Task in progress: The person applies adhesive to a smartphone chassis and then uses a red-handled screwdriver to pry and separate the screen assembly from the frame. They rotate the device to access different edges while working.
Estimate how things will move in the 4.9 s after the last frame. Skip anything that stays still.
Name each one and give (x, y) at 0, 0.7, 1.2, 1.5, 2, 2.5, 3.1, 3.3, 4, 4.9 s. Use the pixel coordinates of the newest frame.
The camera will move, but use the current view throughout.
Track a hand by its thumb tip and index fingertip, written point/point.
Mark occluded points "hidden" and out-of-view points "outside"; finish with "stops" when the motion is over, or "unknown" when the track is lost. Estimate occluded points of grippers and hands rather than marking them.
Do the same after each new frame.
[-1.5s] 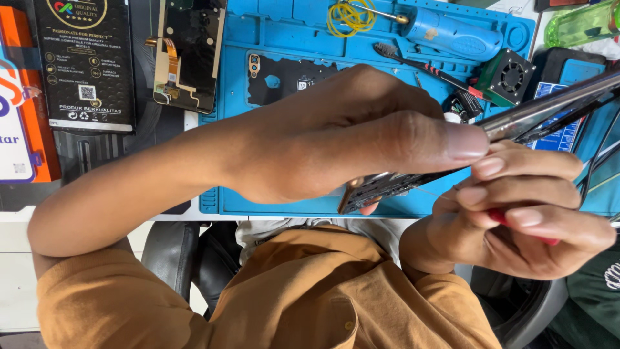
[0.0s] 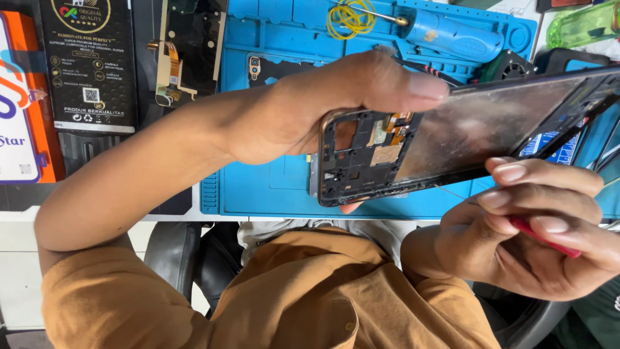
black smartphone chassis: (465, 134) (474, 151) (472, 149) (472, 149) (472, 149) (473, 147) (473, 145) (474, 145) (472, 144) (468, 139)
small red-handled screwdriver: (523, 227) (491, 233) (483, 229) (483, 228) (481, 228) (488, 226) (482, 225) (483, 225) (482, 222) (501, 224)
left hand: (401, 79)/(423, 126) (427, 128)/(338, 155) (442, 120)/(348, 160) (443, 121)/(346, 162) (438, 123)/(349, 165) (448, 119)/(352, 161) (437, 118)/(348, 154) (436, 120)/(346, 154) (432, 116)/(342, 147) (407, 97)/(383, 158)
right hand: (499, 213)/(555, 214) (473, 188)/(521, 215) (464, 193)/(512, 213) (466, 192)/(511, 211) (465, 194)/(511, 213) (475, 184)/(519, 212) (467, 185)/(513, 209) (467, 182)/(514, 210) (474, 184)/(515, 209) (487, 207)/(530, 212)

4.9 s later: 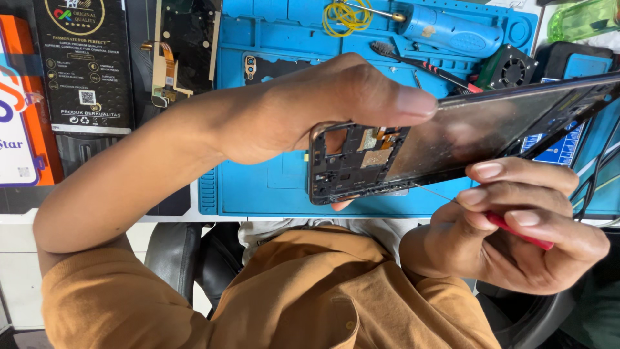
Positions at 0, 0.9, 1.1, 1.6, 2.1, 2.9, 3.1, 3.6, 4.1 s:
black smartphone chassis: (461, 136) (463, 133) (463, 133) (463, 135) (465, 135) (465, 132) (463, 121) (426, 81) (389, 115)
small red-handled screwdriver: (497, 221) (480, 218) (480, 218) (479, 219) (481, 219) (536, 224) (563, 228) (481, 163) (434, 159)
left hand: (399, 95)/(378, 157) (416, 84)/(382, 167) (409, 83)/(379, 167) (423, 85)/(380, 173) (416, 90)/(377, 172) (428, 87)/(386, 162) (409, 70)/(400, 140) (402, 67)/(415, 71) (347, 147)/(372, 148)
right hand: (482, 204)/(527, 209) (466, 179)/(510, 203) (467, 181)/(513, 204) (466, 180)/(512, 203) (467, 186)/(514, 205) (515, 219)/(574, 212) (547, 229)/(596, 218) (492, 157)/(505, 157) (427, 162)/(440, 153)

